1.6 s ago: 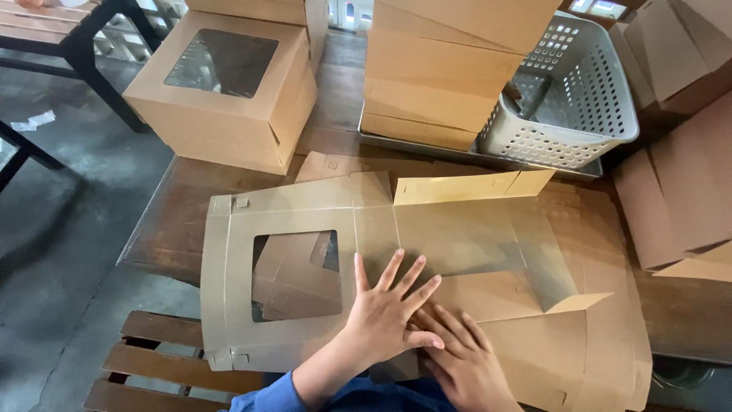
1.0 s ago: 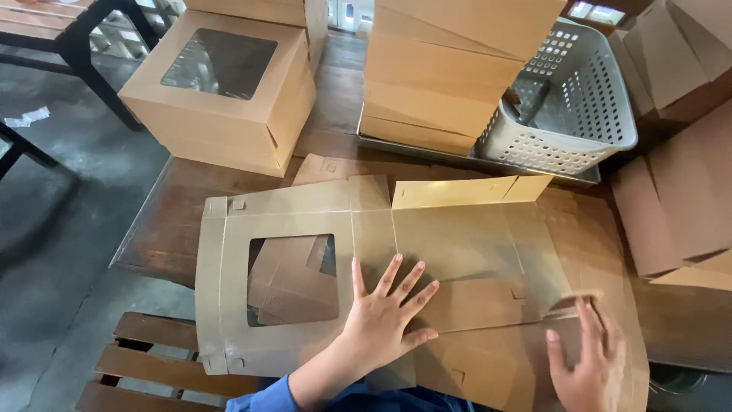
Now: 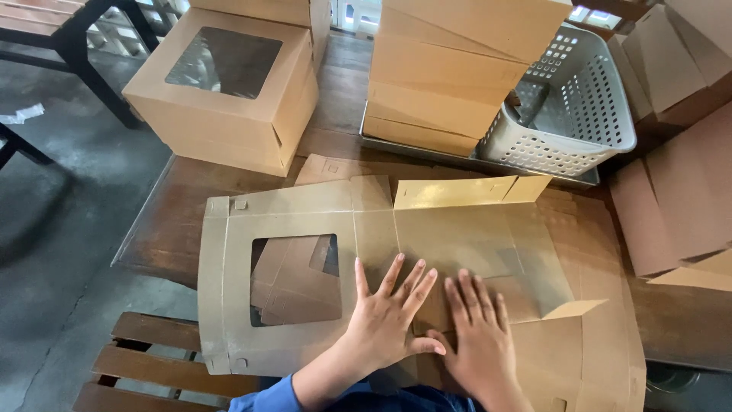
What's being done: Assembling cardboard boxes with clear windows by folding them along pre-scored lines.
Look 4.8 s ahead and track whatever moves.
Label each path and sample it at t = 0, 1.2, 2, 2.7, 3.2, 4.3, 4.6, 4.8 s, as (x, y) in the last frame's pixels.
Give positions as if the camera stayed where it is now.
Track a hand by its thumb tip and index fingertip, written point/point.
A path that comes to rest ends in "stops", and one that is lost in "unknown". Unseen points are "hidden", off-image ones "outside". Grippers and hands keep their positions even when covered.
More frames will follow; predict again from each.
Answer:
left hand: (445, 352)/(435, 272) (439, 331)/(442, 286) (442, 347)/(441, 283) (440, 359)/(437, 276) (425, 316)/(430, 287) (429, 326)/(434, 289) stops
right hand: (428, 331)/(448, 279) (556, 338)/(545, 332) (466, 316)/(487, 273) (406, 363)/(393, 355) (370, 255)/(365, 224) (368, 248)/(381, 210) (372, 244)/(379, 204) (401, 231)/(408, 198)

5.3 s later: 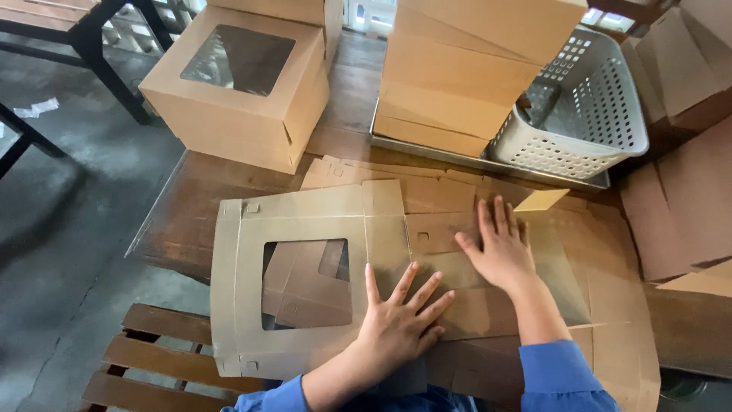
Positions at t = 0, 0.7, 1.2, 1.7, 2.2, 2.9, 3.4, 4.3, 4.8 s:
left hand: (446, 332)/(454, 293) (443, 331)/(449, 296) (443, 332)/(452, 295) (445, 331)/(452, 294) (445, 330)/(453, 293) (444, 333)/(452, 294) (445, 333)/(456, 295) (444, 333)/(435, 294) (445, 346)/(430, 291)
right hand: (458, 233)/(483, 198) (384, 257)/(391, 213) (447, 191)/(484, 175) (489, 194)/(534, 187) (459, 215)/(486, 188) (462, 216)/(490, 193) (489, 208)/(525, 190) (420, 269)/(410, 242) (435, 312)/(436, 271)

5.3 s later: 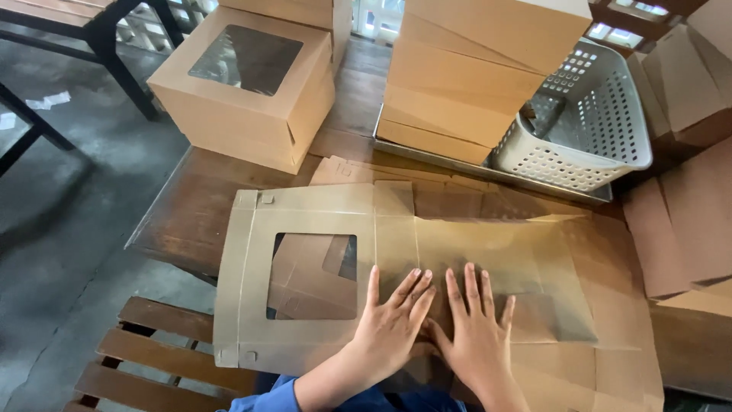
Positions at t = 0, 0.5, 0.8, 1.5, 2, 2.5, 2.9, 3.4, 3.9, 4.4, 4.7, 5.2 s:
flat cardboard box blank with clear window: (419, 271) (420, 273) (421, 271) (420, 270) (420, 274) (435, 280) (434, 282) (435, 277) (449, 271) (468, 276) (473, 277) (468, 269)
left hand: (437, 346)/(433, 287) (444, 342)/(434, 288) (444, 341)/(434, 286) (446, 343)/(450, 295) (395, 405)/(412, 315) outside/(409, 324) (412, 335)/(402, 314) (405, 318)/(409, 290) (420, 311)/(421, 283) (446, 328)/(443, 290) (443, 322)/(443, 288) (435, 315)/(443, 280)
right hand: (428, 320)/(449, 271) (487, 337)/(497, 300) (565, 352)/(586, 366) (492, 317)/(519, 280) (441, 324)/(468, 277) (458, 325)/(486, 283) (464, 347)/(481, 303) (420, 330)/(431, 287) (424, 308)/(439, 265) (449, 321)/(460, 275) (447, 318)/(463, 275) (439, 299)/(453, 261)

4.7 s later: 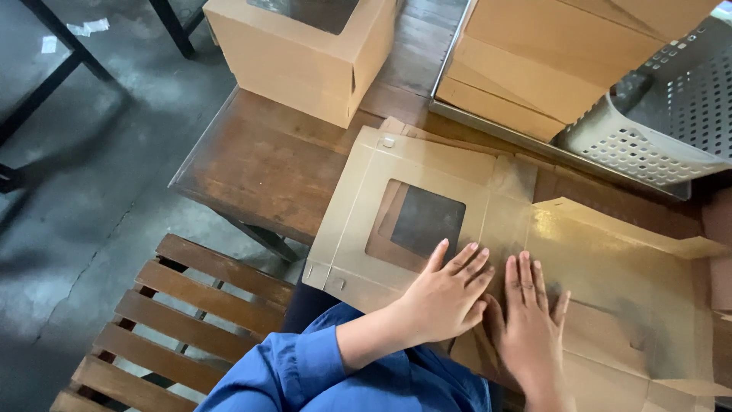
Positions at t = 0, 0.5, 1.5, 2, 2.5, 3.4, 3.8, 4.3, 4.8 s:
flat cardboard box blank with clear window: (525, 262) (521, 253) (523, 256) (520, 254) stops
left hand: (487, 304)/(490, 269) (479, 296)/(493, 262) (482, 301)/(488, 258) (488, 314)/(482, 250) (484, 314)/(490, 263) stops
right hand: (488, 300)/(512, 259) (482, 280)/(502, 242) (457, 320)/(482, 275) (490, 288)/(492, 252) (492, 257)/(475, 215) (497, 204)/(497, 178) (498, 202)/(507, 209) (537, 196)/(564, 188) (521, 187)/(558, 166)

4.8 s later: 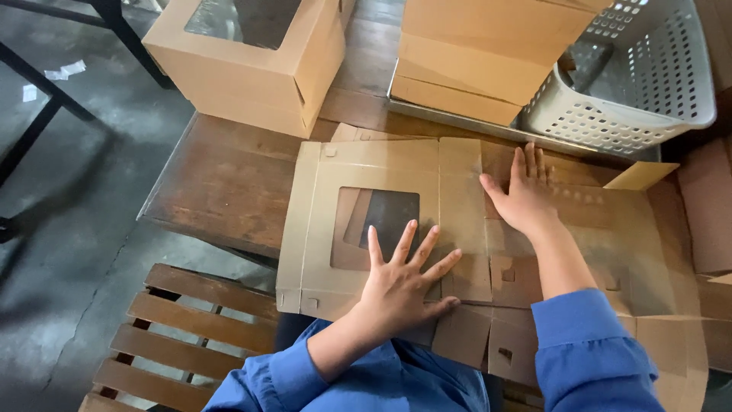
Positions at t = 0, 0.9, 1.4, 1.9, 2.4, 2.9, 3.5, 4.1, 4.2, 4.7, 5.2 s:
right hand: (485, 174)/(521, 149) (500, 147)/(497, 130) (462, 174)/(462, 175) (453, 167)/(476, 159) (441, 171)/(482, 146) (481, 169)/(509, 153) (442, 169)/(478, 144) (443, 168)/(479, 145) (451, 166)/(486, 145) (471, 172)/(498, 151) (438, 175)/(477, 147)

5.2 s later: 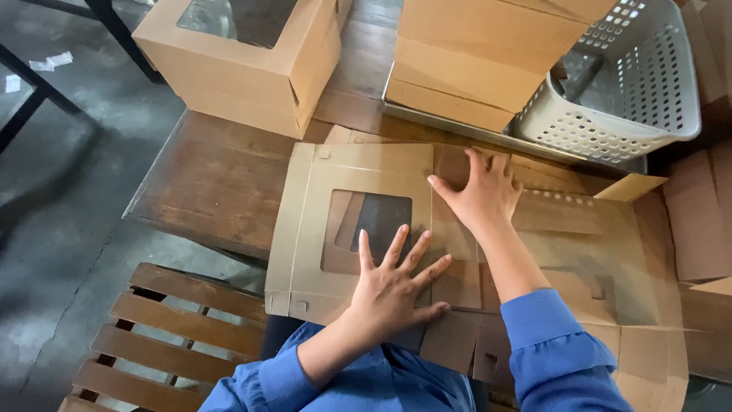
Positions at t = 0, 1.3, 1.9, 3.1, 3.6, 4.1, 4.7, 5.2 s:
left hand: (449, 309)/(451, 256) (448, 306)/(440, 243) (375, 351)/(385, 269) (372, 335)/(378, 255) (380, 261)/(372, 235) (388, 270)/(400, 234) (382, 264)/(385, 225) (356, 266)/(350, 222)
right hand: (431, 178)/(469, 151) (415, 327)/(436, 260) (437, 320)/(467, 264) (412, 366)/(438, 271) (424, 293)/(459, 247) (392, 310)/(417, 255) (363, 317)/(397, 251) (372, 319)/(397, 254)

